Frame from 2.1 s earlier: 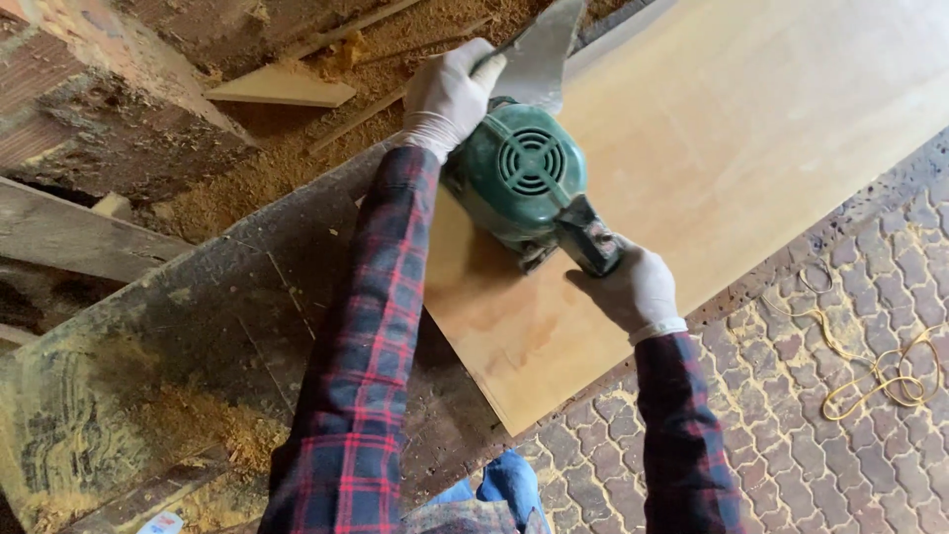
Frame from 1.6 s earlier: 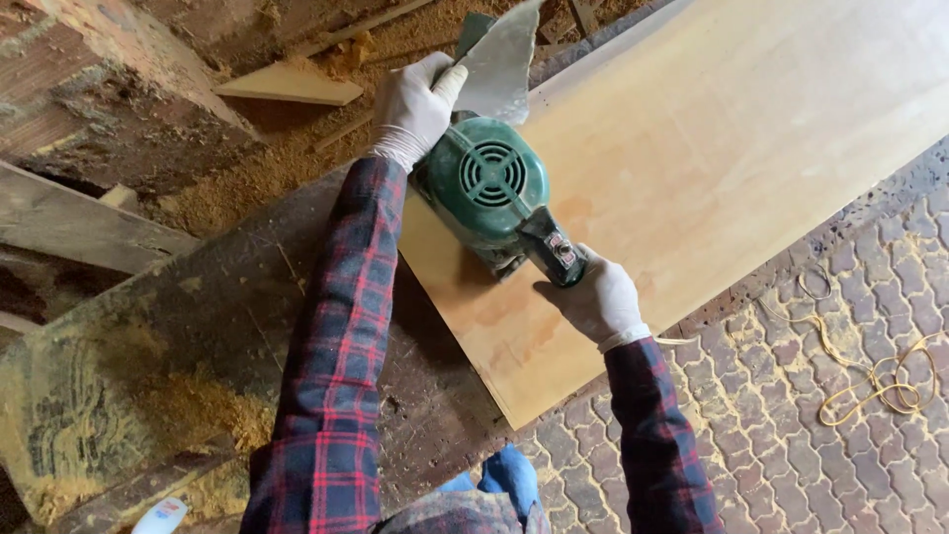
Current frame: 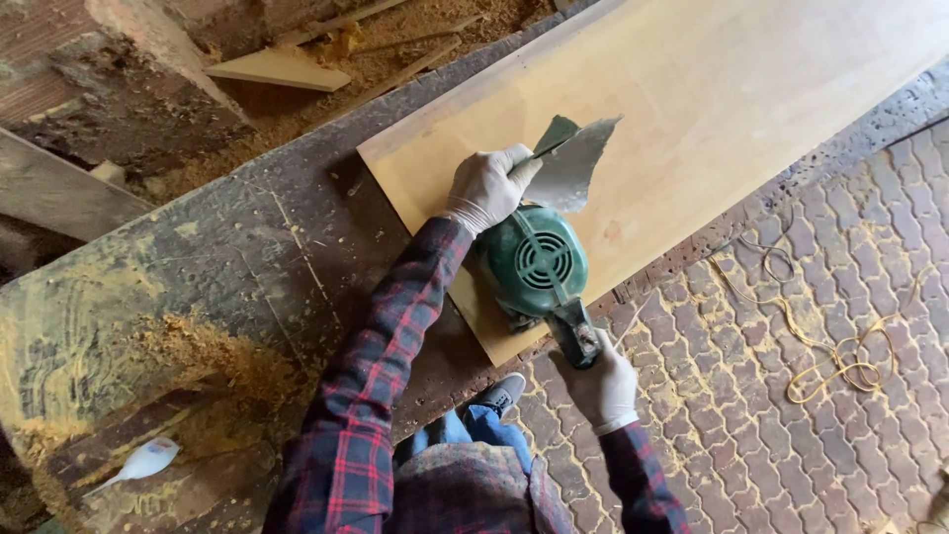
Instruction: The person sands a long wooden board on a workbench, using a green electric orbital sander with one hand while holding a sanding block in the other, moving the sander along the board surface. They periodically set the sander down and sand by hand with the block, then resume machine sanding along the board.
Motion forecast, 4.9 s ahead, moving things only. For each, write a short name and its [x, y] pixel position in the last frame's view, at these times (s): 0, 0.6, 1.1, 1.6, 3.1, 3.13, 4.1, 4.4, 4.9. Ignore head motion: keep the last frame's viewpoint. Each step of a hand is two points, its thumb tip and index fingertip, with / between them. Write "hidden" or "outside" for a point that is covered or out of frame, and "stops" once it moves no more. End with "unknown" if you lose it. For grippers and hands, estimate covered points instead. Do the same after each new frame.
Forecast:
green electric sander: [535, 268] [554, 256] [521, 289] [536, 278] [546, 279] [543, 280] [569, 280] [549, 285] [482, 269]
grey sandpaper sheet: [571, 168] [598, 154] [561, 194] [575, 178] [572, 180] [569, 181] [597, 180] [581, 180] [501, 161]
dark green sanding pad: [555, 139] [585, 133] [577, 139] [570, 146] [566, 148] [564, 149] [588, 150] [575, 146] [504, 86]
left hand: [540, 159]/[530, 166] [568, 145]/[555, 153] [531, 185]/[524, 191] [544, 168]/[538, 174] [540, 173]/[533, 179] [538, 175]/[531, 181] [563, 174]/[555, 179] [548, 177]/[541, 182] [470, 156]/[465, 168]
right hand: [551, 353]/[580, 334] [564, 343]/[595, 329] [541, 375]/[572, 355] [552, 362]/[581, 341] [573, 362]/[597, 335] [571, 364]/[594, 337] [590, 360]/[619, 341] [568, 373]/[595, 355] [507, 356]/[532, 333]

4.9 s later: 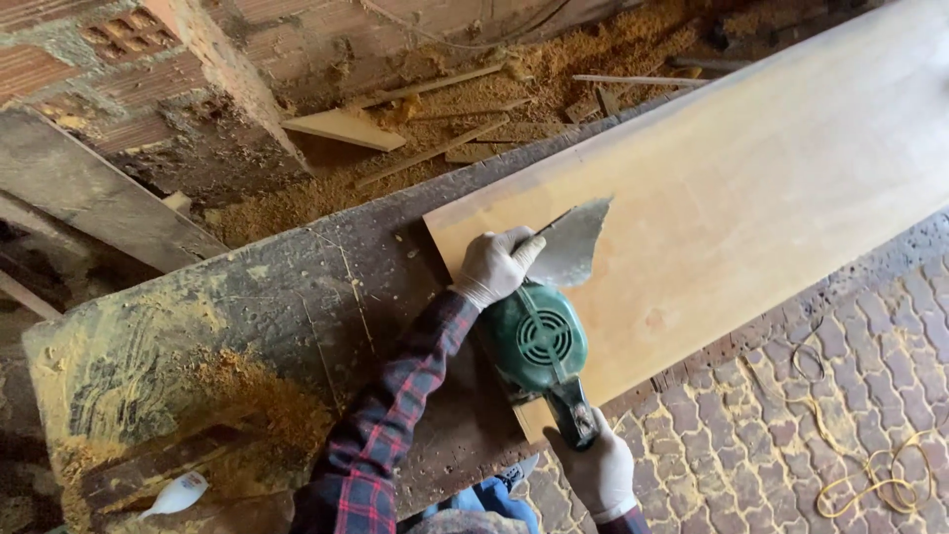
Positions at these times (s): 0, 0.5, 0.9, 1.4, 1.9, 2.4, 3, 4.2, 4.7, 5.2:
green electric sander: [535, 341] [471, 233] [510, 197] [610, 167] [654, 142] [620, 133] [541, 175] [488, 259] [547, 342] [558, 352]
grey sandpaper sheet: [569, 245] [489, 132] [523, 99] [630, 65] [671, 46] [629, 32] [539, 74] [502, 156] [582, 250] [595, 263]
dark green sanding pad: [580, 178] [525, 120] [486, 80] [607, 52] hidden hidden hidden hidden [566, 223] [590, 235]
left hand: [541, 237]/[533, 245] [464, 135]/[461, 135] [497, 95]/[494, 100] [603, 63]/[596, 71] [643, 44]/[636, 55] [603, 36]/[593, 52] [511, 81]/[507, 92] [466, 158]/[458, 181] [550, 243]/[544, 246] [566, 254]/[559, 256]
right hand: [547, 430]/[573, 410] [499, 321]/[527, 303] [550, 275]/[570, 256] [645, 246]/[666, 234] [701, 218]/[722, 212] [673, 207]/[695, 209] [600, 246]/[618, 232] [529, 348]/[555, 330] [569, 425]/[599, 411] [574, 435]/[606, 420]

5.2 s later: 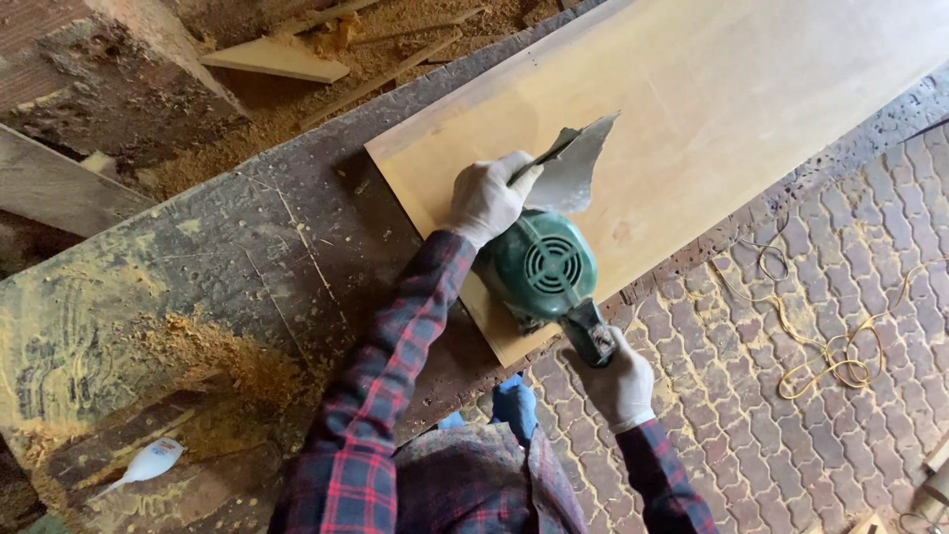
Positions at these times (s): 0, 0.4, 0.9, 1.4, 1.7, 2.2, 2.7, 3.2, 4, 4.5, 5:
green electric sander: [541, 271] [517, 303] [540, 276] [497, 292] [475, 284] [565, 366] [531, 288] [522, 295] [539, 276] [535, 294] [515, 295]
grey sandpaper sheet: [571, 172] [549, 209] [568, 175] [532, 194] [501, 174] [608, 285] [577, 191] [557, 198] [569, 149] [569, 179] [542, 180]
dark green sanding pad: [564, 141] [535, 180] [551, 151] [567, 190] [576, 214] [592, 252] hidden hidden hidden hidden hidden
left hand: [540, 165]/[533, 169] [518, 200]/[513, 203] [536, 172]/[528, 178] [498, 185]/[496, 187] [473, 174]/[462, 185] [578, 275]/[571, 272] [549, 184]/[540, 186] [533, 196]/[531, 182] [539, 150]/[541, 137] [540, 176]/[538, 171] [517, 178]/[514, 176]
right hand: [564, 352]/[594, 334] [543, 382]/[571, 356] [565, 357]/[593, 342] [517, 377]/[546, 357] [508, 379]/[538, 358] [583, 442]/[606, 419] [547, 374]/[574, 358] [544, 386]/[572, 370] [549, 366]/[577, 347] [548, 389]/[576, 366] [534, 380]/[559, 364]

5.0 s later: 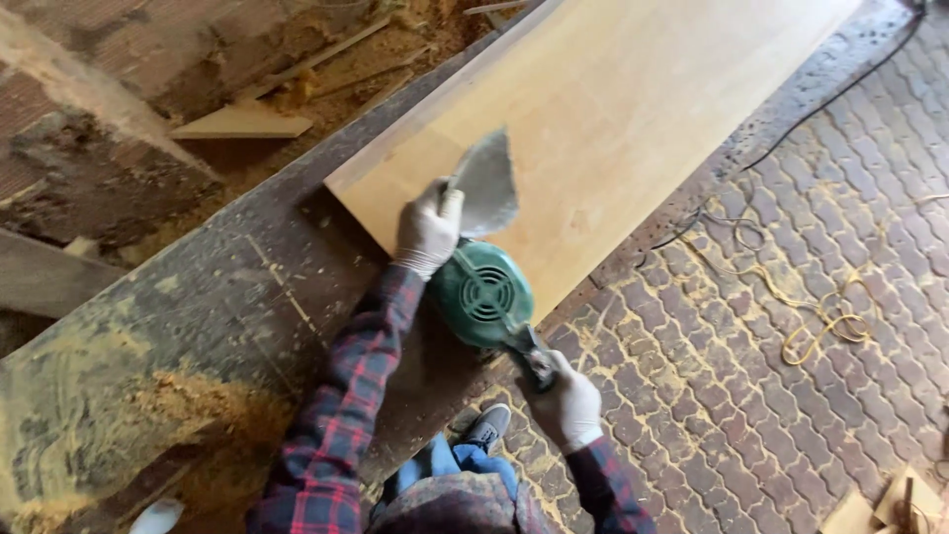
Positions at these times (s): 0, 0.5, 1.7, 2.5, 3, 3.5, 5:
green electric sander: [482, 297] [505, 254] [497, 315] [533, 263] [442, 226] [499, 188] [640, 117]
grey sandpaper sheet: [485, 185] [507, 139] [504, 215] [522, 165] [405, 122] [456, 92] outside
left hand: [460, 188]/[459, 187] [480, 141]/[479, 142] [478, 217]/[477, 214] [493, 172]/[493, 170] [380, 136]/[380, 137] [435, 107]/[431, 106] [571, 2]/[558, 4]
right hand: [518, 377]/[540, 357] [545, 331]/[568, 312] [541, 390]/[562, 371] [592, 323]/[610, 297] [513, 270]/[531, 240] [573, 209]/[583, 178] [702, 161]/[727, 116]

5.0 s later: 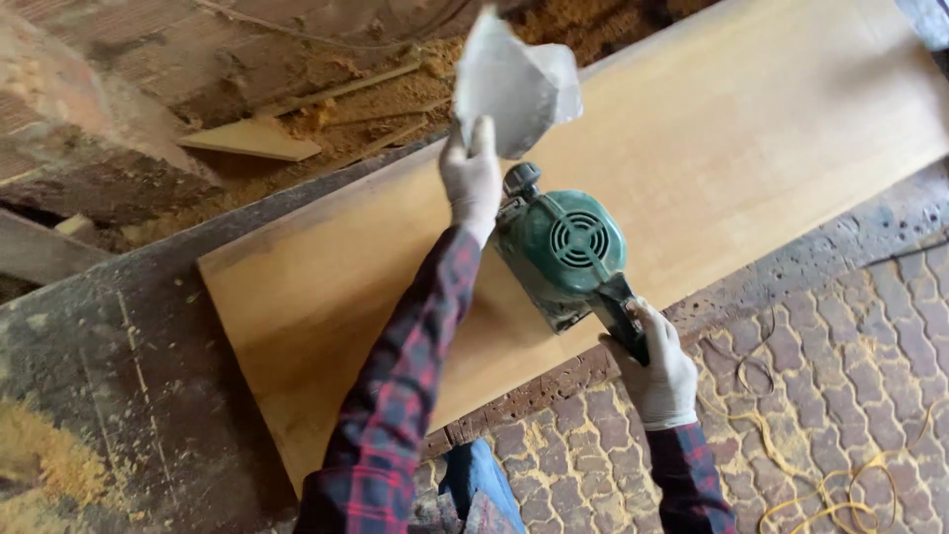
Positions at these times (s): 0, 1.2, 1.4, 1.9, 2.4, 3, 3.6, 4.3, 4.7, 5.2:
grey sandpaper sheet: [504, 86] outside outside [339, 432] [334, 376] [349, 449] [313, 364] [318, 434] [347, 346] [411, 301]
dark green sanding pad: hidden hidden outside [291, 281] [295, 281] [288, 278] [292, 268] [286, 274] stops
left hand: [491, 123]/[488, 116] outside outside [299, 313]/[293, 288] [311, 322]/[303, 267] [305, 320]/[296, 264] [303, 302]/[306, 263] [284, 295]/[292, 266] [297, 302]/[304, 273] [300, 315]/[305, 273]
right hand: [606, 338]/[641, 301] outside outside [301, 457]/[313, 417] [300, 427]/[312, 387] [320, 478]/[324, 432] [291, 439]/[292, 384] [282, 469]/[286, 425] [317, 394]/[322, 350] [379, 347]/[383, 306]

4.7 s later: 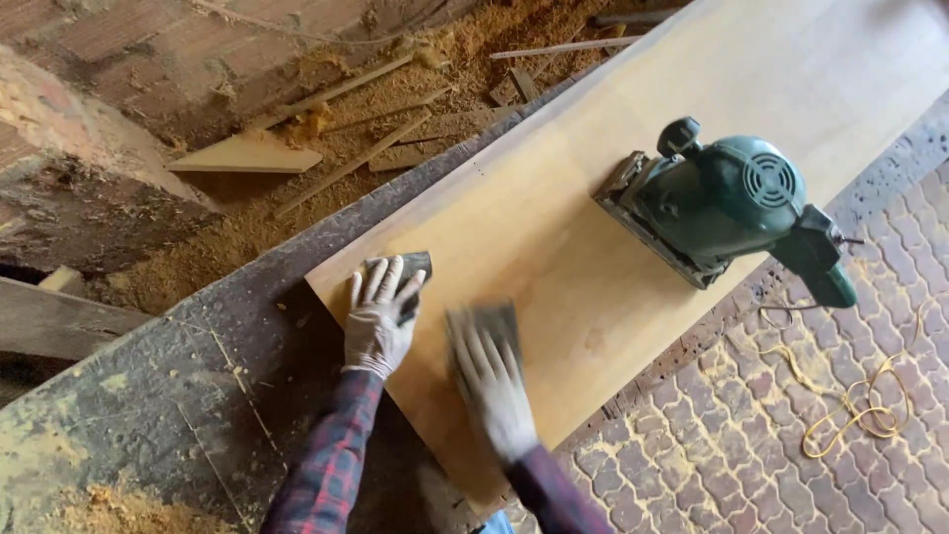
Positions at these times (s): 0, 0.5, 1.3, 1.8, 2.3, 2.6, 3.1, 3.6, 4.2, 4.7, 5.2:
grey sandpaper sheet: [483, 335] [531, 280] [505, 317] [526, 295] [568, 231] [451, 368] [490, 421] [492, 394] [518, 257] [380, 352] [335, 321]
dark green sanding pad: [400, 279] [399, 280] [400, 278] [399, 278] [393, 272] [395, 259] [412, 265] [425, 271] [490, 477] [514, 483] [511, 470]
left hand: [418, 300]/[421, 269] [420, 314]/[423, 269] [415, 304]/[419, 267] [412, 299]/[417, 265] [408, 291]/[409, 262] [398, 278]/[387, 246] [431, 289]/[436, 259] [445, 294]/[449, 270] [495, 504]/[496, 465] [534, 508]/[520, 463] [532, 483]/[523, 456]
right hand: [462, 390]/[460, 344] [504, 333]/[505, 290] [498, 358]/[484, 320] [506, 347]/[501, 302] [526, 279]/[531, 238] [452, 430]/[436, 384] [492, 476]/[472, 433] [489, 446]/[475, 410] [507, 294]/[493, 263] [434, 393]/[407, 381] [374, 365]/[333, 350]

